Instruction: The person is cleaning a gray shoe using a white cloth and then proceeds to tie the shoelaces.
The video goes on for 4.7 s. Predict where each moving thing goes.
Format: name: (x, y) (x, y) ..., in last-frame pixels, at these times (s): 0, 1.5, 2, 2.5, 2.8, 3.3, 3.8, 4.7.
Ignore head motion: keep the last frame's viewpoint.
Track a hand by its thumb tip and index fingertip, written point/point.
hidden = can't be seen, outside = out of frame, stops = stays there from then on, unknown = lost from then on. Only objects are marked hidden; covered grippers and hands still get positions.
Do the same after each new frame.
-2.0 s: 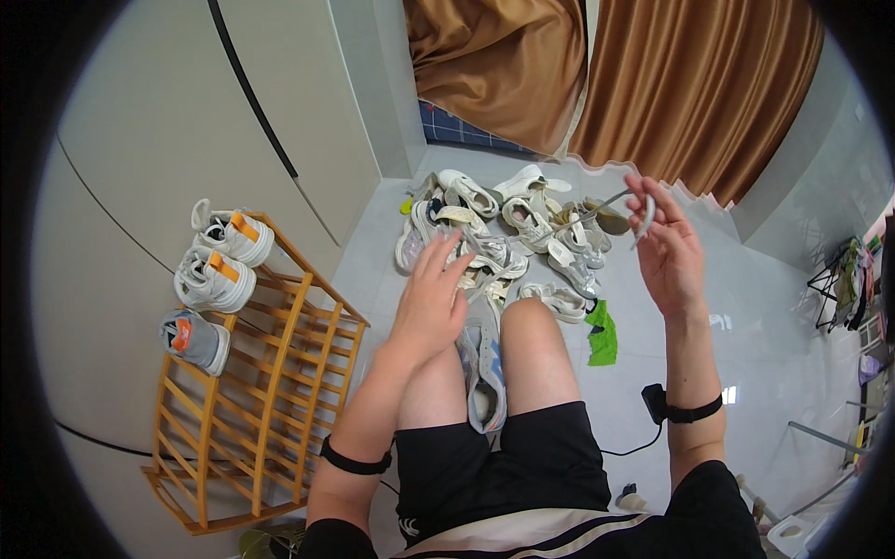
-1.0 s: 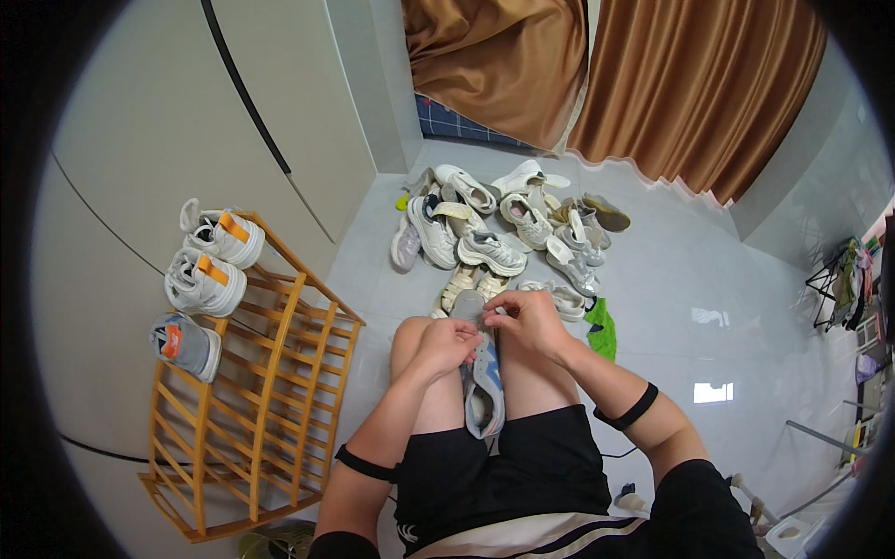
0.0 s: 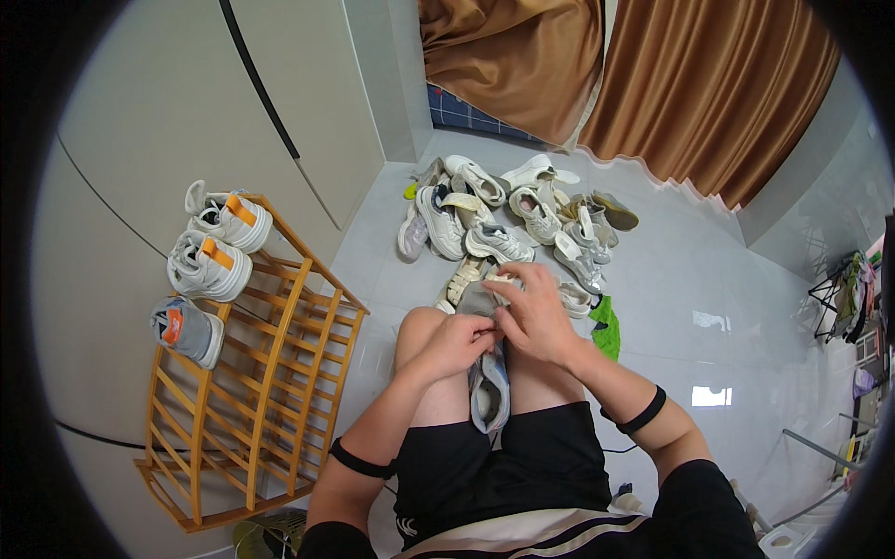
gray shoelace: (496, 328) (488, 323) (487, 321) (453, 317) (456, 305) (442, 315) (380, 319) (482, 360)
left hand: (498, 334)/(496, 338) (483, 332)/(482, 326) (480, 330)/(478, 326) (438, 317)/(436, 318) (442, 299)/(442, 299) (399, 287)/(408, 288) (194, 285)/(210, 294) (465, 314)/(465, 303)
right hand: (500, 304)/(491, 279) (498, 323)/(495, 320) (492, 327)/(489, 314) (463, 323)/(449, 316) (466, 311)/(452, 297) (504, 324)/(499, 315) (507, 324)/(498, 308) (486, 306)/(480, 303)

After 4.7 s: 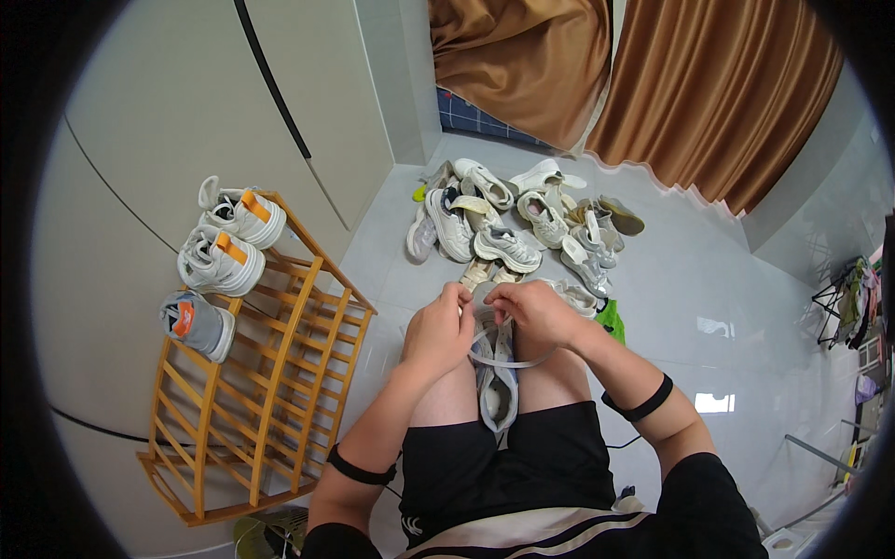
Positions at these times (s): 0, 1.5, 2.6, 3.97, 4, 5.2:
gray shoelace: (492, 358) (473, 331) (432, 307) (477, 335) (477, 335) (581, 256)
left hand: (477, 313)/(476, 303) (466, 333)/(464, 326) (384, 281)/(390, 287) (291, 233)/(286, 238) (286, 221)/(282, 226) unknown
right hand: (497, 305)/(491, 302) (486, 329)/(484, 327) (514, 318)/(509, 307) (609, 236)/(619, 228) (615, 232)/(625, 225) outside

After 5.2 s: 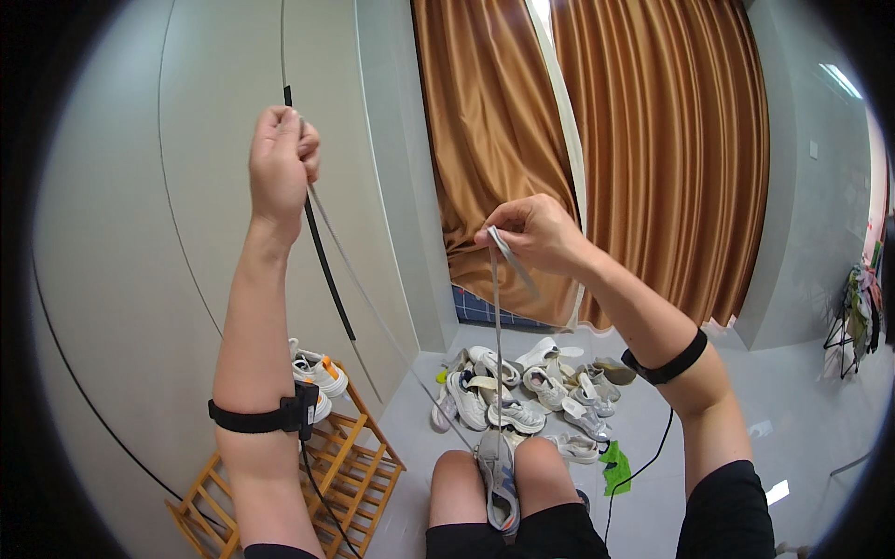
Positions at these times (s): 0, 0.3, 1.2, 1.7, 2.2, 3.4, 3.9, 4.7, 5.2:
gray shoelace: (496, 377) (495, 357) (478, 309) (483, 318) (476, 336) (499, 455) (506, 448) (487, 435) (489, 439)
left hand: (312, 118)/(320, 136) (389, 129)/(393, 147) (427, 78)/(429, 95) (455, 118)/(453, 121) (451, 191)/(454, 177) (343, 407)/(349, 411) (452, 345)/(466, 347) (439, 415)/(442, 432) (469, 443)/(473, 443)
right hand: (485, 237)/(487, 240) (473, 158)/(455, 178) (445, 103)/(438, 102) (459, 124)/(447, 125) (452, 184)/(441, 176) (639, 322)/(635, 322) (570, 350)/(569, 355) (476, 386)/(479, 392) (510, 411)/(503, 405)

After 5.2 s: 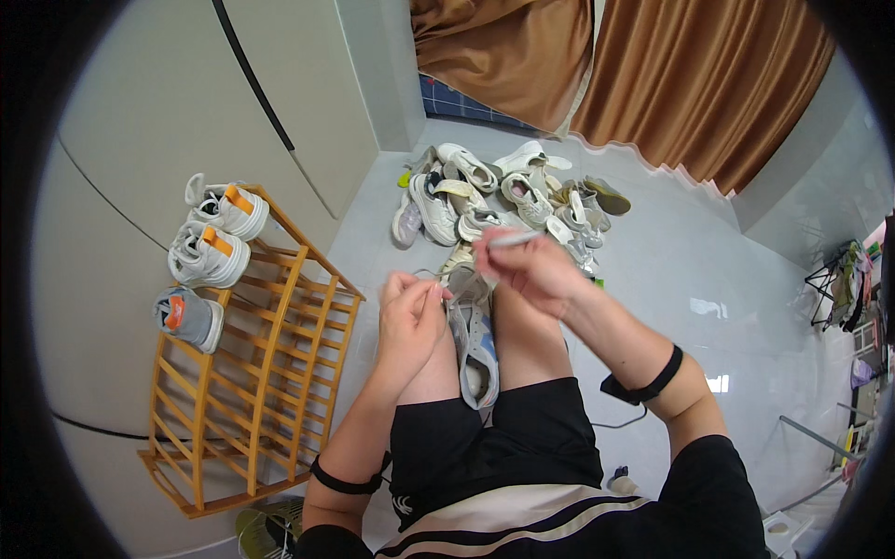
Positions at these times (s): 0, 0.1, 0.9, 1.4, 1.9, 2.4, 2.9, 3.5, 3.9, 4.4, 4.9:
left hand: (435, 292)/(441, 291) (435, 301)/(443, 297) (435, 295)/(443, 294) (445, 310)/(441, 306) (447, 312)/(443, 304) (449, 315)/(446, 310) (451, 314)/(448, 308) (452, 322)/(448, 312) (457, 322)/(459, 312) (454, 320)/(453, 312) (451, 323)/(448, 318)
right hand: (497, 245)/(484, 234) (489, 274)/(479, 273) (483, 296)/(491, 297) (486, 312)/(491, 308) (479, 314)/(476, 308) (483, 312)/(481, 306) (482, 313)/(479, 309) (479, 313)/(481, 304) (478, 314)/(479, 309) (477, 314)/(471, 311) (475, 325)/(474, 319)

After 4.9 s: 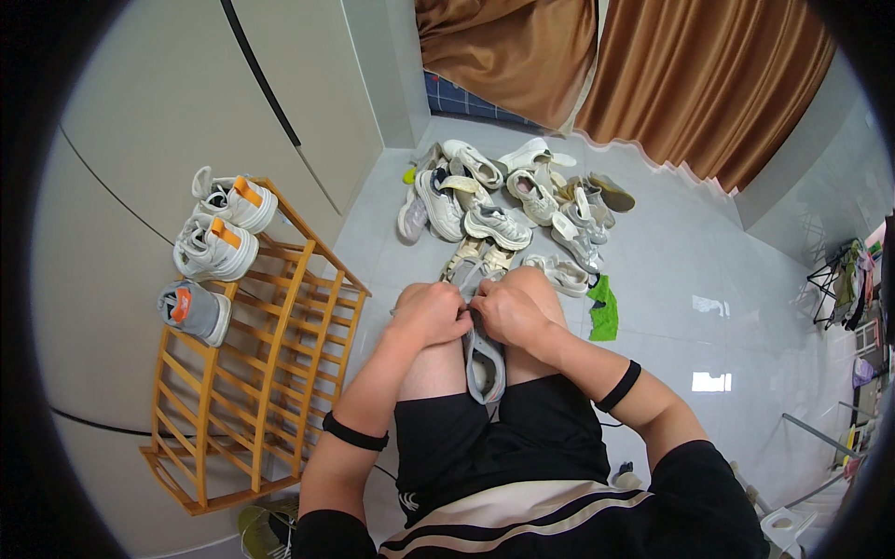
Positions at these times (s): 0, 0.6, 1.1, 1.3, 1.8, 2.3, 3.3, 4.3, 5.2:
gray sneaker with blue stripes: (484, 342) (483, 339) (479, 340) (481, 338) (480, 339) (477, 332) stops
gray shoelace: (470, 291) (470, 285) (466, 287) (465, 296) (448, 310) (454, 355) (469, 328) (478, 329) (521, 381)
left hand: (458, 317)/(455, 312) (459, 318)/(459, 307) (458, 313)/(457, 311) (456, 310)/(451, 308) (389, 331)/(374, 335) (404, 296)/(402, 289) (456, 352)/(462, 352) (562, 411)/(558, 402) (499, 351)/(505, 336)
right hand: (482, 319)/(481, 313) (483, 320)/(481, 302) (487, 313)/(486, 308) (484, 313)/(486, 307) (474, 301)/(478, 295) (459, 342)/(458, 338) (496, 328)/(505, 308) (504, 349)/(493, 325) (543, 336)/(538, 333)

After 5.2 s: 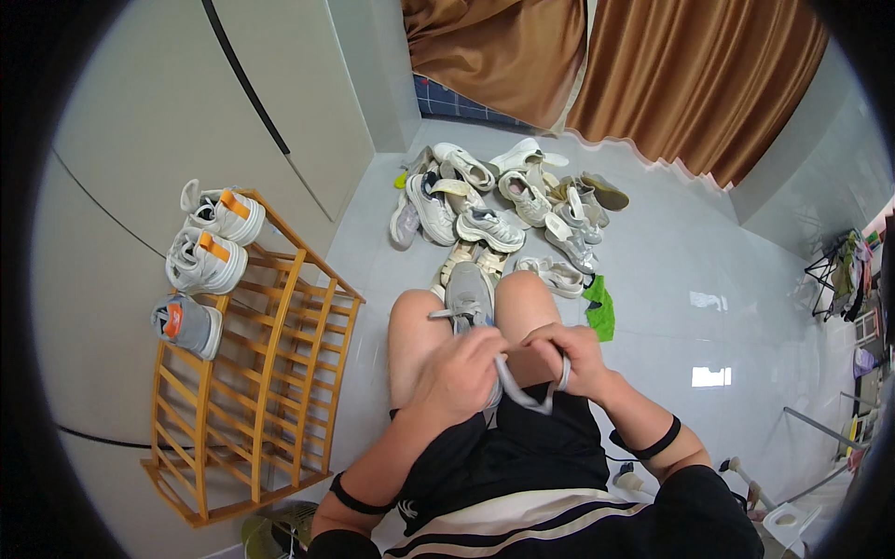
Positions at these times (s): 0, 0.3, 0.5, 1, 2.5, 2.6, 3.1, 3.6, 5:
gray shoelace: (515, 389) (465, 338) (468, 327) (459, 331) (466, 312) stops
left hand: (491, 358)/(497, 343) (397, 324)/(368, 315) (405, 373)/(372, 382) (419, 293)/(424, 278) (352, 344)/(363, 339) (342, 332)/(345, 315) (264, 316)/(272, 337) (274, 318)/(282, 321) (455, 324)/(454, 326)
right hand: (535, 343)/(531, 340) (560, 282)/(563, 260) (590, 247)/(603, 220) (533, 236)/(527, 170) (636, 213)/(617, 209) (626, 235)/(616, 212) (675, 208)/(677, 220) (684, 199)/(687, 209) (497, 305)/(490, 300)

